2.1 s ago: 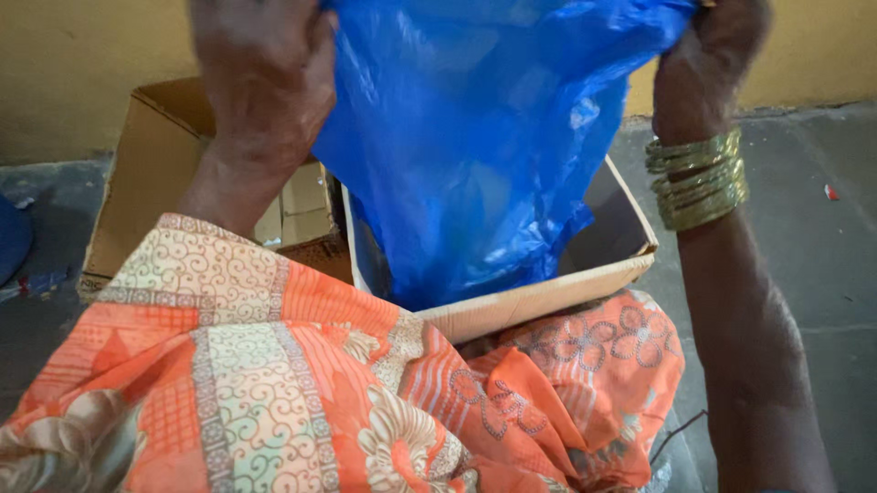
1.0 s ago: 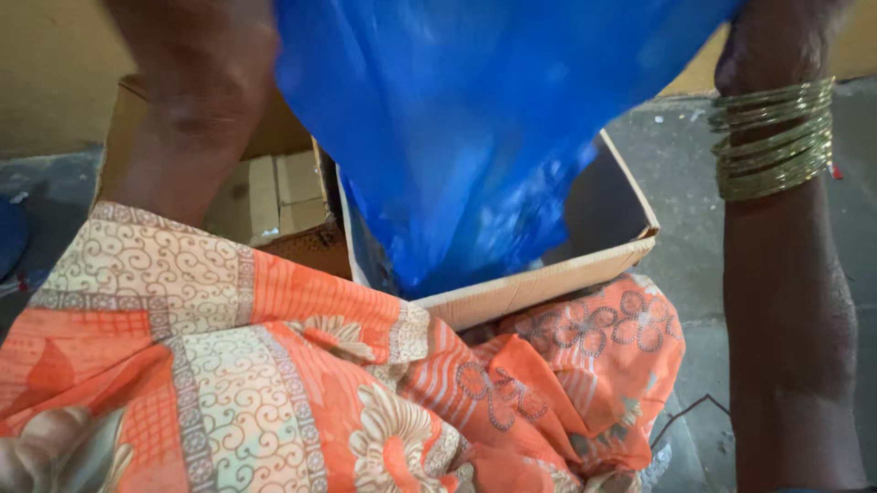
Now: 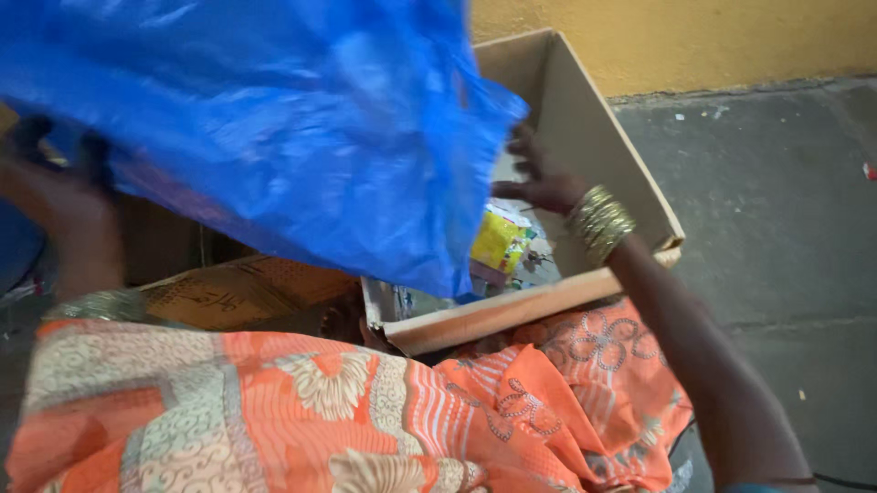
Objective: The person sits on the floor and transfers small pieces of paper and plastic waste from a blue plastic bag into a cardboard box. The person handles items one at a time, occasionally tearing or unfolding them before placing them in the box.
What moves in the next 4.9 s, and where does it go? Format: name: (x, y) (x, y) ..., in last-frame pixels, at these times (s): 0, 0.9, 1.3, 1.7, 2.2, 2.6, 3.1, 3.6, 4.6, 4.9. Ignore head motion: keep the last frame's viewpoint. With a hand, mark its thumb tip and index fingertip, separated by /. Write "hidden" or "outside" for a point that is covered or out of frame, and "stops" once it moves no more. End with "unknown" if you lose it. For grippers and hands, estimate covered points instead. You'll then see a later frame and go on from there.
blue plastic bag: (295, 123) (257, 182) (257, 200) (199, 201) (194, 242) (238, 203) (221, 227) (217, 225) (200, 224) (192, 227)
left hand: (32, 90)/outside (73, 144)/outside (231, 208)/(212, 160) (140, 237)/(112, 226) (274, 275)/(254, 232) (274, 286)/(269, 251) (222, 257)/(211, 228) (183, 229)/(137, 198) (183, 281)/(135, 256) (183, 283)/(121, 255)
right hand: (489, 192)/(507, 128) (337, 145)/(327, 133) (309, 163)/(295, 144) (351, 153)/(338, 129) (235, 219)/(226, 205) (244, 125)/(206, 74) (270, 236)/(261, 210) (280, 245)/(279, 234) (290, 326)/(252, 318) (368, 211)/(351, 201)

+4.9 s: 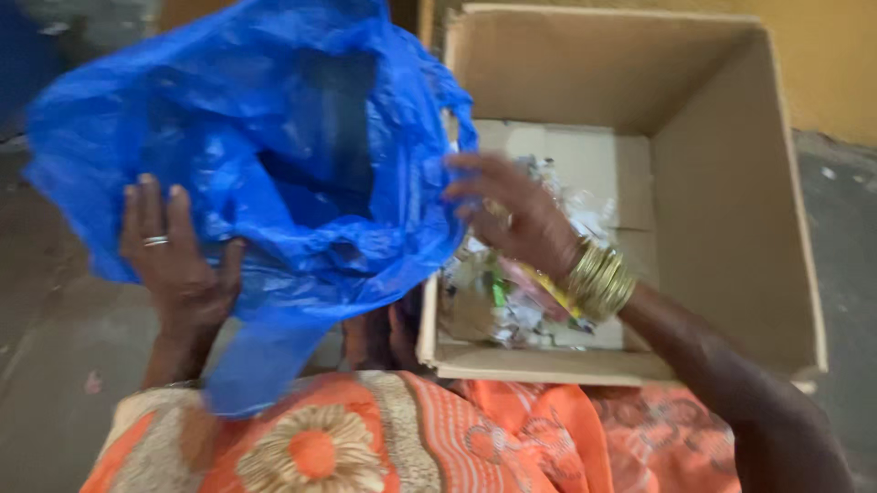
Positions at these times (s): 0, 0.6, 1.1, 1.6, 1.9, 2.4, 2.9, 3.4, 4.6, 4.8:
blue plastic bag: (260, 171) (272, 195) stops
large pale cardboard box: (617, 199) (617, 199) (617, 199) (600, 202) (602, 204) (605, 198) (641, 178) (630, 168) (608, 201) (613, 201)
yellow printed packet: (559, 296) (567, 262) (606, 286) (621, 211) (582, 207) (480, 260) (468, 315) (500, 381) outside (435, 27)
left hand: (239, 236)/(179, 193) (339, 237)/(335, 207) (543, 286)/(553, 216) (520, 172)/(507, 163) (467, 166)/(453, 154) (374, 230)/(371, 217) (362, 288)/(362, 269) (391, 358)/(394, 323) outside (299, 27)/(285, 69)
right hand: (473, 220)/(459, 204) (563, 248)/(562, 215) (618, 246)/(612, 243) (605, 375)/(608, 325) (600, 373)/(617, 355) (607, 369)/(620, 341) (601, 307)/(626, 298) (590, 269)/(613, 246) (555, 328)/(574, 307) (567, 334)/(583, 312)

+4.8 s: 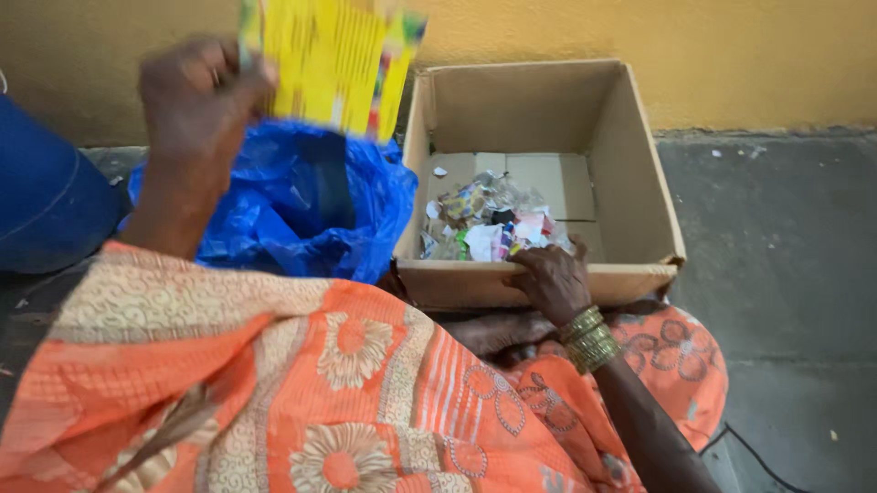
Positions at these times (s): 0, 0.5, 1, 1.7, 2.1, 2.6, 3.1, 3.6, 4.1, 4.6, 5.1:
blue plastic bag: (288, 203) (288, 203) (288, 203) (264, 192) (262, 191) (254, 191) (257, 186) (269, 189) (261, 192) (264, 193) (268, 186)
large pale cardboard box: (532, 185) (520, 176) (522, 160) stops
yellow printed packet: (332, 62) (279, 179) (334, 238) stops
clear plastic wrapper: hidden hidden hidden (501, 201) (500, 183) (390, 161) (325, 227) (325, 227) (325, 227) hidden hidden
small translucent scrap: hidden hidden hidden hidden hidden hidden hidden (484, 195) (482, 162) (329, 239) (329, 239)
left hand: (266, 73)/(261, 95) (252, 175)/(244, 174) (324, 195)/(316, 176) (398, 212)/(402, 200) (405, 214)/(403, 197) (406, 213)/(402, 200) (406, 214)/(401, 202) (411, 218)/(406, 204) stops
right hand: (506, 282)/(515, 264) (502, 279)/(513, 258) (488, 218)/(498, 214) (496, 207)/(497, 202) (490, 153)/(492, 142) (380, 112)/(379, 94) (435, 127)/(439, 122) (470, 214)/(472, 207) (465, 147)/(470, 155) (391, 130)/(386, 116) (460, 224)/(454, 194)

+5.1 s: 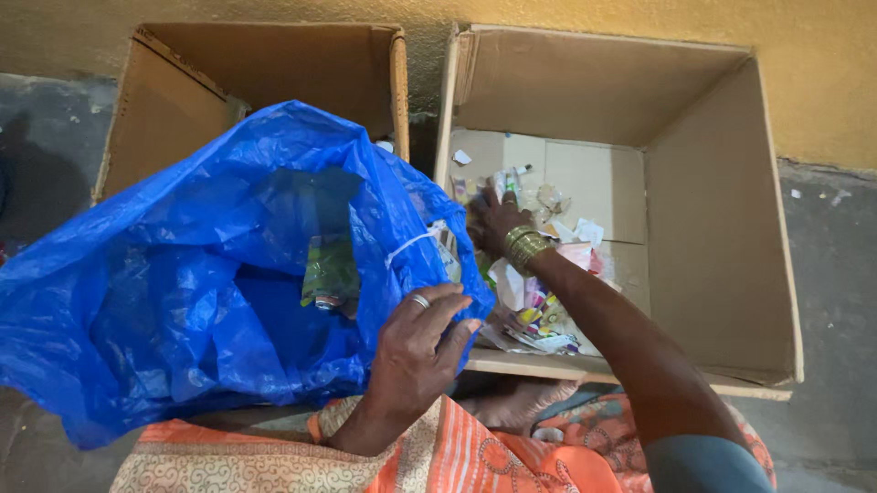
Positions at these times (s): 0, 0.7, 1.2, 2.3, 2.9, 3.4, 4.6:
blue plastic bag: (240, 274) (224, 293) (218, 297) (224, 286) (271, 283) (262, 281) (258, 276)
multicoloured patterned carton piece: (478, 219) (535, 119) (451, 129) (327, 265) stops
red and white wrapper: (578, 260) (578, 260) hidden hidden (570, 286) (568, 197) (338, 295)
black and silver foil wrapper: (538, 254) (538, 254) (538, 254) (538, 254) (538, 254) (538, 254) (519, 246)
right hand: (480, 242)/(476, 200) (562, 110)/(543, 117) (497, 136)/(459, 145) (413, 185)/(397, 139) (553, 272)/(558, 243) (588, 200)/(589, 169) (525, 236)/(526, 229)

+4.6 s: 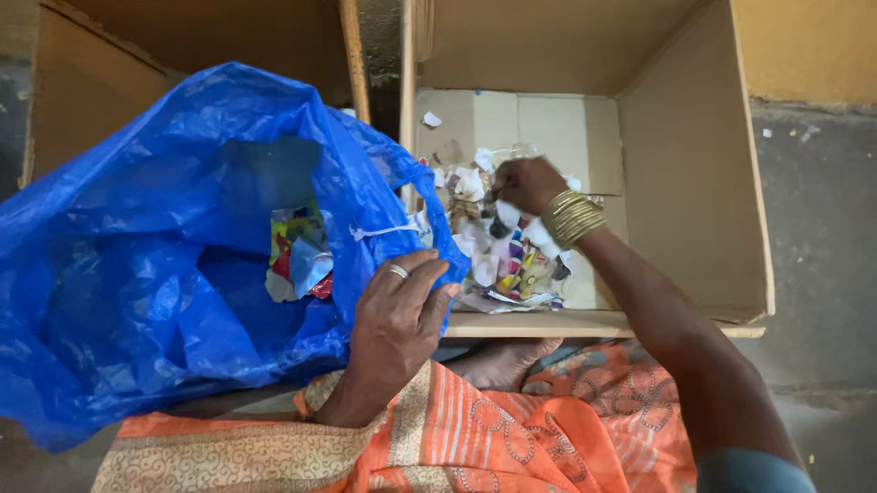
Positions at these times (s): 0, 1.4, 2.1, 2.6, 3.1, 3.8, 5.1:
blue plastic bag: (212, 253) (151, 261) (221, 253) (215, 256) (202, 267) (220, 255) (204, 256)
black and silver foil wrapper: (496, 205) (242, 267) (285, 305) stops
crumpled white plastic piece: hidden hidden (533, 206) (543, 178) (261, 212) (290, 244) hidden
colourful patterned wrapper strip: (514, 266) (514, 266) (514, 266) (514, 266) (514, 266) (512, 237) (295, 250)
right hand: (500, 195)/(501, 187) (275, 194)/(250, 157) (528, 259)/(514, 224) (537, 165)/(548, 170) (347, 167)/(331, 99) (513, 211)/(515, 207) (453, 132)/(441, 111)

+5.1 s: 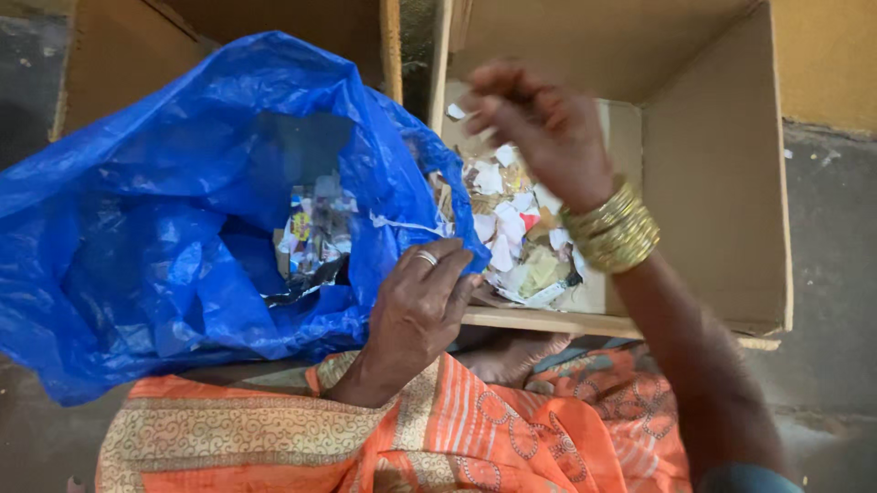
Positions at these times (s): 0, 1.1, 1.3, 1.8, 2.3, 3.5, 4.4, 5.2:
blue plastic bag: (233, 219) (243, 216) (245, 219) (243, 213) (249, 215) (199, 221) (249, 210) (238, 210)
pinkish white paper scrap: (508, 226) (555, 119) (417, 131) (279, 248) stops
bunch of paper and wrapper scraps: hidden hidden hidden (494, 221) (491, 229) (415, 200) (318, 228) (318, 228)
right hand: (490, 117)/(479, 94) (548, 140)/(545, 130) (452, 164)/(445, 129) (476, 228)/(470, 164) (490, 234)/(485, 222) (415, 162)/(389, 122) (520, 157)/(528, 103) (540, 153)/(541, 147)

